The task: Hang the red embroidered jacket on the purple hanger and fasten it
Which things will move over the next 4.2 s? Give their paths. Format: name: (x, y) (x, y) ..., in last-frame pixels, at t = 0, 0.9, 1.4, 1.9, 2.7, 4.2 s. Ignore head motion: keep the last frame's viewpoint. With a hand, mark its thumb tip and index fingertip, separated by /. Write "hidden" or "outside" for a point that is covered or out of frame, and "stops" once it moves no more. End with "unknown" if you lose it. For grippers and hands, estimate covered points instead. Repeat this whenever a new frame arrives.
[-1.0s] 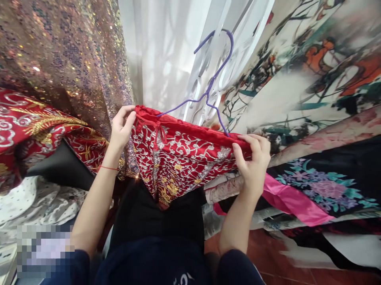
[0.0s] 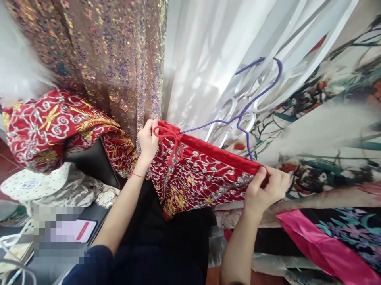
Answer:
red embroidered jacket: (63, 127) (33, 135) (24, 134) (84, 155) (118, 158) (171, 169)
red embroidered skirt: (193, 170) (205, 181) stops
left hand: (157, 122)/(157, 132) (84, 156)/(84, 153) (60, 151)/(62, 154) (65, 163)/(68, 165) (94, 157)/(97, 152) (212, 107)/(210, 115)
right hand: (262, 169)/(258, 170) (63, 157)/(40, 149) (78, 96)/(87, 91) (107, 124)/(116, 96) (152, 78)/(150, 78) (245, 148)/(240, 149)

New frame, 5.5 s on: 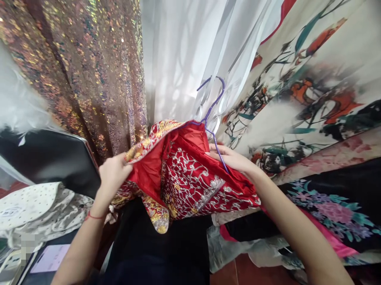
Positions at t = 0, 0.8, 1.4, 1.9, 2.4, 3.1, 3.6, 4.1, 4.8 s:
red embroidered jacket: (149, 166) (159, 150) (154, 147) (155, 142) (188, 151) (179, 153) (165, 155) (166, 150) (179, 157)
left hand: (129, 164)/(129, 162) (152, 140)/(149, 130) (144, 123)/(141, 120) (139, 134)/(132, 137) (173, 163)/(159, 173) (192, 146)/(193, 131) (221, 138)/(219, 137) (220, 139)/(218, 126) (206, 149)/(219, 144)
right hand: (203, 155)/(201, 156) (241, 155)/(241, 162) (226, 165)/(232, 167) (234, 162)/(238, 166) (313, 188)/(325, 191) (241, 179)/(247, 182) (236, 151)/(232, 152) (241, 162)/(241, 171) (198, 183)/(194, 185)

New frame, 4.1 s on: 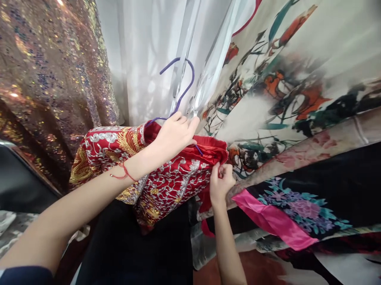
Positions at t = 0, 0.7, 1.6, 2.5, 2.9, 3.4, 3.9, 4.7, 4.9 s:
red embroidered jacket: (137, 154) (151, 162) (161, 166) (155, 166) (153, 166) (157, 166) stops
left hand: (196, 139)/(194, 125) (181, 152)/(194, 145) (168, 175)/(168, 170) (137, 178)/(122, 187) (128, 177)/(117, 182) (152, 191)/(145, 205) (159, 178)/(154, 183) (153, 150)/(145, 168) (164, 155)/(158, 166)
right hand: (219, 163)/(219, 173) (176, 189)/(171, 191) unknown

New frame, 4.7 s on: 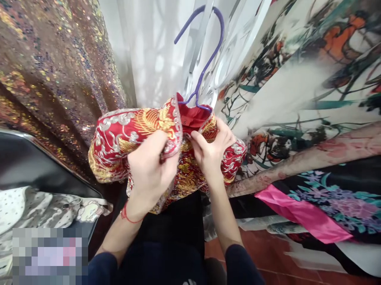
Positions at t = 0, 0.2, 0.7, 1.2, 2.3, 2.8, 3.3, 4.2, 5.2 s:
red embroidered jacket: (173, 150) (171, 152) (169, 151) (172, 153) (175, 147) (178, 144) (177, 145) (179, 143) (178, 141)
left hand: (166, 140)/(159, 160) (177, 143)/(171, 155) (172, 161)/(164, 161) (154, 185)/(154, 188) (159, 196)/(158, 187) (159, 194)/(158, 189) (161, 195)/(161, 191) (161, 193)/(162, 197) (162, 197)/(162, 197)
right hand: (193, 136)/(191, 133) (195, 135)/(193, 133) (194, 131)/(193, 128) (172, 189)/(174, 190) unknown

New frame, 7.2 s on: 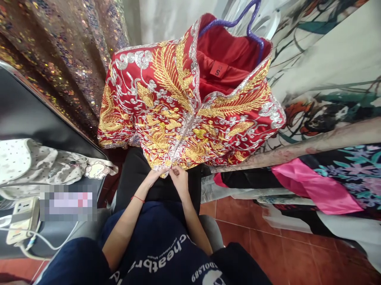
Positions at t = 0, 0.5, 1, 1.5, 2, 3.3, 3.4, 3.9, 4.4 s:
left hand: (169, 168)/(167, 162) (168, 171)/(166, 166) (169, 171)/(165, 165) (168, 167)/(162, 169) (171, 161)/(172, 158) (182, 114)/(190, 88) (186, 100)/(193, 86) (184, 62)/(171, 14) (155, 38)/(149, 58)
right hand: (169, 170)/(171, 173) (167, 168)/(166, 174) (171, 158)/(169, 164) (171, 156)/(169, 162) (177, 149)/(173, 156) (192, 106)/(187, 121) (193, 106)/(189, 121) (245, 104)/(247, 101) (261, 90)/(252, 100)

